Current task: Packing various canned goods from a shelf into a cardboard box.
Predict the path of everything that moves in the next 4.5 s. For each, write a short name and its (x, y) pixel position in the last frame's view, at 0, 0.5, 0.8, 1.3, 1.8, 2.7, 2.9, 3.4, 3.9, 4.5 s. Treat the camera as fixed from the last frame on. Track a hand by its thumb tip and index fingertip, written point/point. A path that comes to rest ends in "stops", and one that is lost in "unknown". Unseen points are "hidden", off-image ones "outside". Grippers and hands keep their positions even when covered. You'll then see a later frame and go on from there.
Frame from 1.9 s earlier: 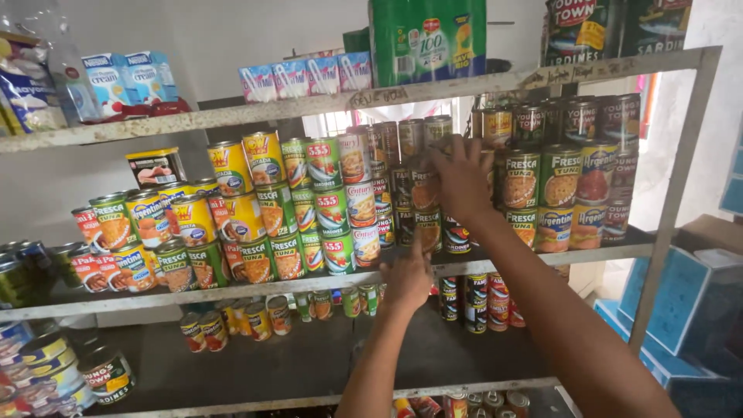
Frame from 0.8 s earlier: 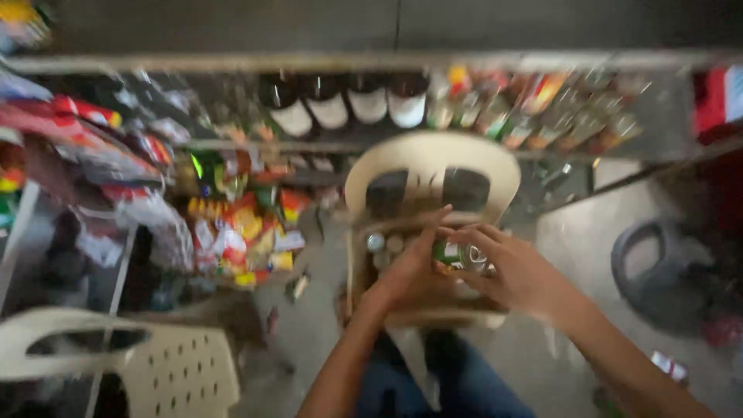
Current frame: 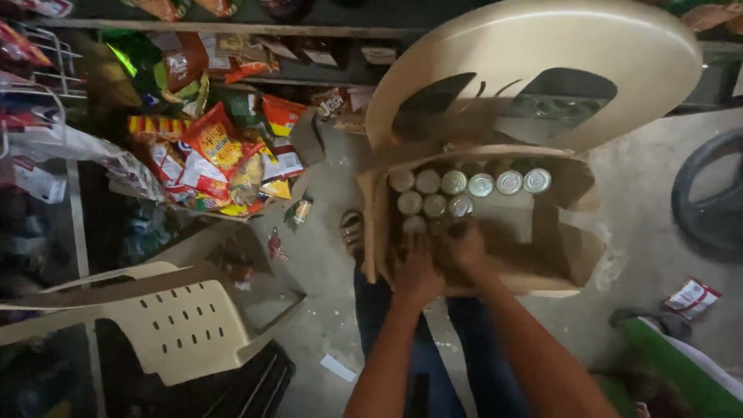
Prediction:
green Fresca tuna can: (442, 236) (425, 226) (413, 231) stops
green Fresca tuna can: hidden hidden hidden hidden hidden hidden hidden (540, 273) (449, 241) (419, 235)
left hand: (435, 269)/(426, 231) (433, 259)/(409, 224) (439, 269)/(420, 229) (493, 197)/(499, 160) unknown
right hand: (438, 232)/(444, 231) (440, 235)/(439, 213) (429, 274)/(432, 235) (508, 210)/(511, 174) unknown

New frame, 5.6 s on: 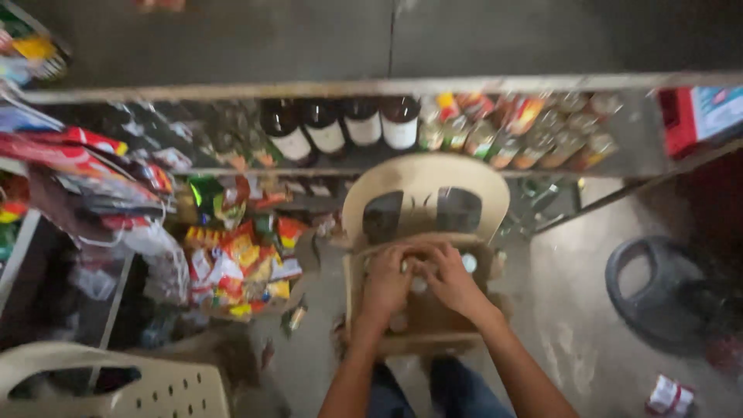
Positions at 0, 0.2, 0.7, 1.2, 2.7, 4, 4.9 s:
green 555 sardines can: hidden hidden hidden outside (466, 242) (448, 286) (425, 287)
left hand: (415, 265)/(410, 249) (426, 210)/(421, 204) outside outside (470, 261)/(457, 219) (436, 311)/(431, 284) (418, 243)/(422, 236)
right hand: (420, 266)/(423, 248) (438, 217)/(434, 198) outside unknown

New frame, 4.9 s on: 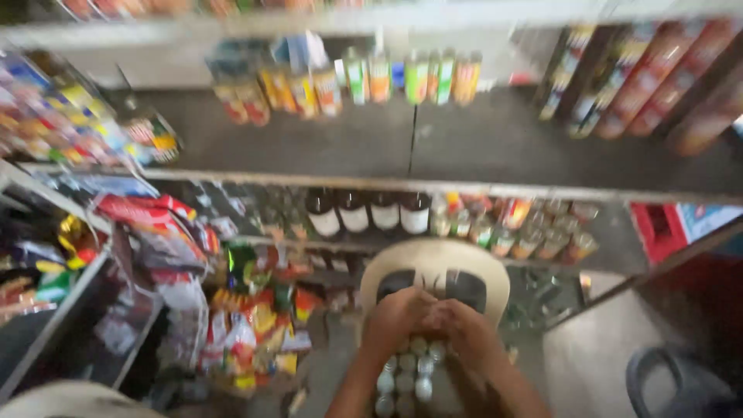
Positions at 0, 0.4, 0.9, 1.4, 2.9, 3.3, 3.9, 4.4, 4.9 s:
green 555 sardines can: outside outside outside outside (456, 388) (444, 382) (442, 381) (423, 408) (423, 408)
left hand: (425, 307)/(430, 300) (443, 127)/(443, 110) (456, 81)/(439, 23) (443, 93)/(437, 32) (442, 396)/(432, 370) (445, 392)/(435, 371) (433, 393)/(430, 386) (440, 304)/(432, 301) (427, 117)/(423, 92)
right hand: (443, 318)/(434, 311) (476, 145)/(476, 113) outside outside (456, 391)/(471, 383) (456, 397)/(456, 383) (439, 408)/(439, 371) (444, 308)/(443, 300) (450, 140)/(445, 91)

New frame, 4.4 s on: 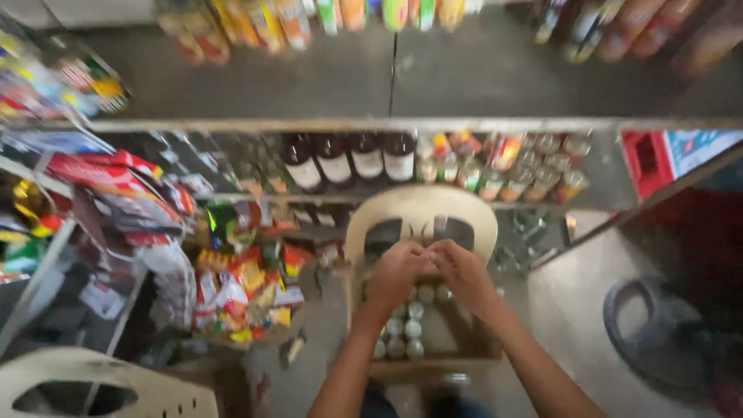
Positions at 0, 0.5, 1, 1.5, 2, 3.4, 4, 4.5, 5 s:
green 555 sardines can: outside outside outside outside (449, 214) (459, 288) hidden hidden hidden
left hand: (431, 253)/(423, 251) (413, 32)/outside (408, 51)/outside (401, 43)/outside (416, 190)/(441, 197) (440, 313)/(440, 291) (440, 276)/(432, 275) (439, 178)/(431, 176) outside
right hand: (435, 258)/(434, 250) (441, 58)/outside outside outside (469, 235)/(477, 225) (468, 304)/(474, 286) (445, 281)/(439, 281) (443, 180)/(437, 178) outside

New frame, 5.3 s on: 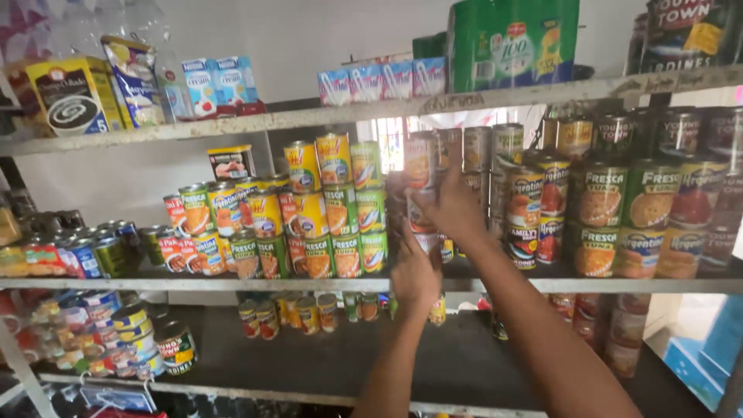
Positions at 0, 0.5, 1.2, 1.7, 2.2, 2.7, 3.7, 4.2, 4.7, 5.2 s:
white Century tuna can: (421, 160) (421, 158) (458, 209) (481, 231) outside outside outside hidden hidden hidden
white Century tuna can: (423, 210) (422, 208) (458, 254) (459, 263) stops
left hand: (441, 244)/(401, 221) (436, 245)/(398, 222) (432, 248)/(400, 221) (429, 257)/(400, 227) outside outside outside outside outside/(443, 416) (459, 311)/(442, 272)
right hand: (410, 194)/(460, 144) (410, 182)/(447, 138) (450, 233)/(477, 199) (463, 248)/(511, 200) outside outside outside outside outside (458, 269)/(477, 232)

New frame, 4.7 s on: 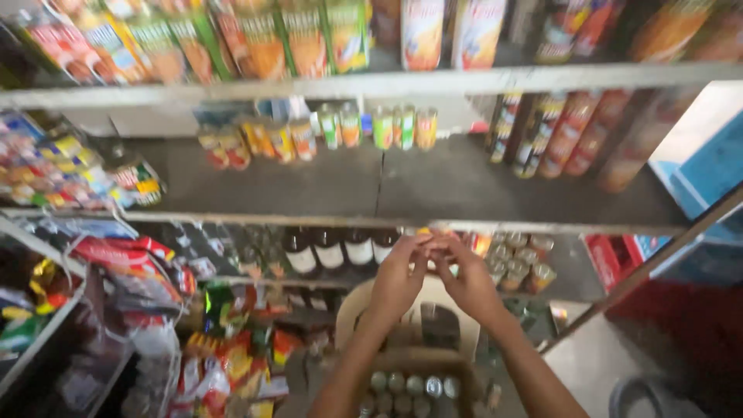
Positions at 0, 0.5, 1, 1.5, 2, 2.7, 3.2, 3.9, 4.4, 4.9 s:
white Century tuna can: (479, 33) (475, 44) (501, 119) (452, 338) outside (436, 417) (425, 417) stops
white Century tuna can: (423, 35) (423, 35) (423, 35) (423, 35) (423, 35) (423, 35) (423, 35) (423, 35) (423, 78) (468, 177)
left hand: (427, 252)/(428, 236) (464, 117)/(449, 58) (456, 154)/(442, 110) (423, 328)/(440, 339) outside outside (426, 368)/(423, 365) (433, 164)/(429, 143) (433, 143)/(396, 93) (417, 175)/(413, 130)
right hand: (435, 257)/(430, 247) (472, 54)/outside (469, 136)/(546, 76) (450, 351)/(459, 318) outside/(467, 415) outside/(451, 407) (432, 372)/(428, 366) (445, 170)/(440, 145) (413, 96)/(438, 55) (459, 205)/(495, 142)

